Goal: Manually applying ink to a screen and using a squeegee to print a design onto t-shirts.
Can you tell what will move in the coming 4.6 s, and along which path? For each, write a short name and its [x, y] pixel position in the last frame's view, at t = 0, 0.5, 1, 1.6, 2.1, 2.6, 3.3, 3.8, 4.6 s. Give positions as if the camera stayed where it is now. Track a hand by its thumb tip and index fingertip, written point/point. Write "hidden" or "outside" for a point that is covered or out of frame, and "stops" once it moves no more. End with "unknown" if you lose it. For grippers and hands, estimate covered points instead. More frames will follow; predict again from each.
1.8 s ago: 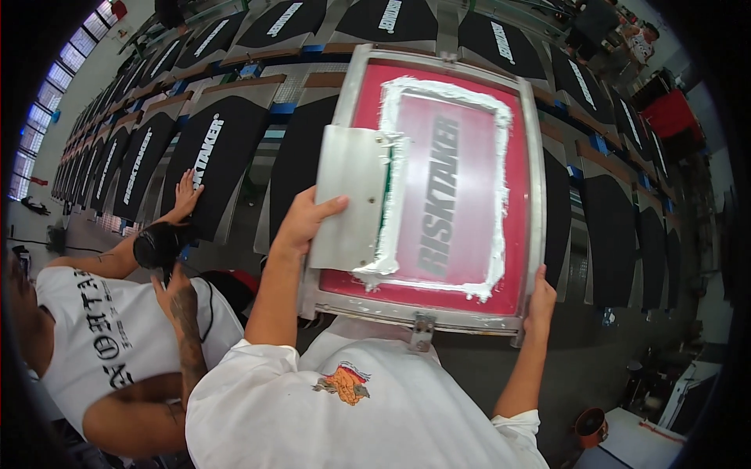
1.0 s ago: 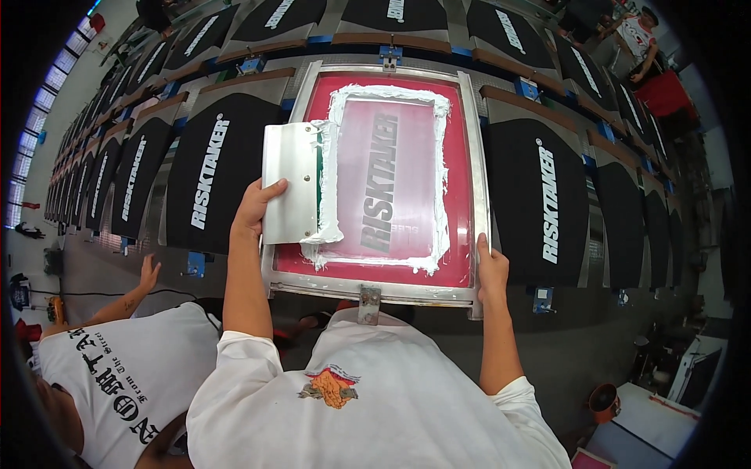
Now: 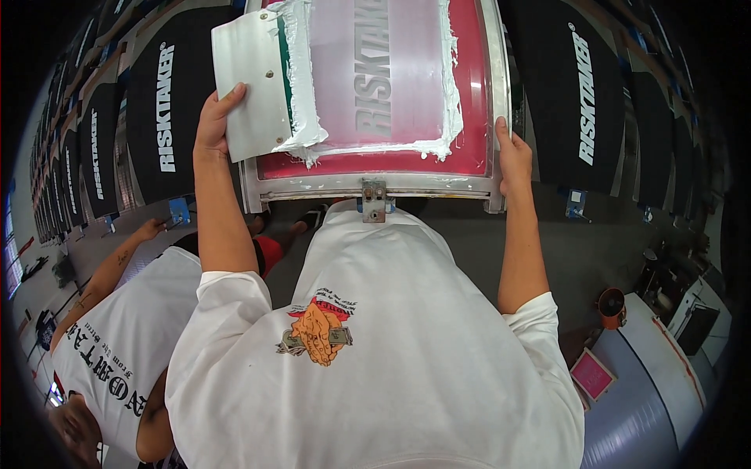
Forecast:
metal squeegee with green blade: [255, 86] [253, 89] [249, 49] [258, 41] stops
left hand: [241, 84]/[250, 80] [241, 92]/[249, 87] [241, 51]/[245, 52] [251, 43]/[254, 46] [256, 48]/[258, 53] [252, 46]/[253, 53] [250, 48]/[252, 55] [251, 49]/[252, 56] [254, 45]/[257, 53]
right hand: [499, 117]/[490, 129] [492, 123]/[488, 128] [461, 201]/[459, 197] [522, 93]/[527, 88] [502, 94]/[511, 84] [501, 80]/[512, 70] [400, 6]/outside [398, 10]/outside [398, 12]/[385, 3]

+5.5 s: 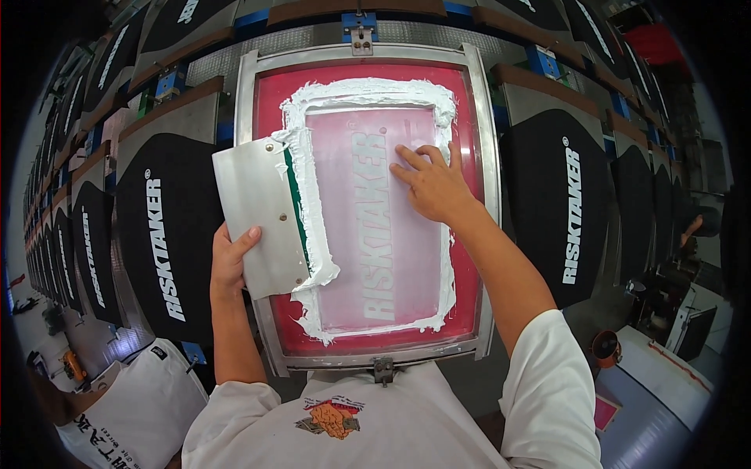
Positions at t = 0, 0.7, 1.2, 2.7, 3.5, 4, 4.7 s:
metal squeegee with green blade: [263, 218] [263, 221] [263, 221] [383, 79] [386, 310] [368, 165] [380, 326]
left hand: [258, 227]/[258, 214] [257, 230]/[257, 216] [258, 234]/[257, 219] [354, 91]/[370, 63] [358, 323]/[373, 300] [349, 168]/[367, 158] [334, 339]/[345, 324]
right hand: [418, 184]/[398, 166] [405, 165]/[387, 145] [379, 153]/[366, 132] [379, 381]/[383, 374] [372, 366]/[382, 362] [376, 374]/[390, 372] [430, 319]/[431, 315]

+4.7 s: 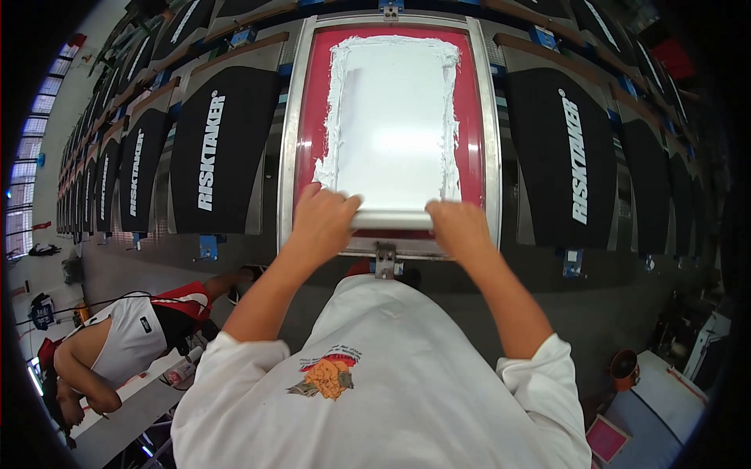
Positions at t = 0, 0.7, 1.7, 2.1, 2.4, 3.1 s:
red printing screen with aluminum frame: [391, 129] [391, 129] [391, 129] [388, 135] [392, 134] [437, 132]
metal squeegee with green blade: [388, 217] [383, 183] [377, 19] [300, 104] [296, 142] [348, 134]
left hand: [343, 222]/[355, 207] [327, 177]/[333, 172] [367, 25]/[368, 10] [298, 99]/[296, 103] [290, 138]/[290, 140] [340, 137]/[344, 131]
right hand: [438, 223]/[438, 217] [444, 195]/[436, 176] [422, 260]/[421, 274] [376, 282]/[374, 281] [385, 279]/[385, 278] [573, 230]/[552, 239]

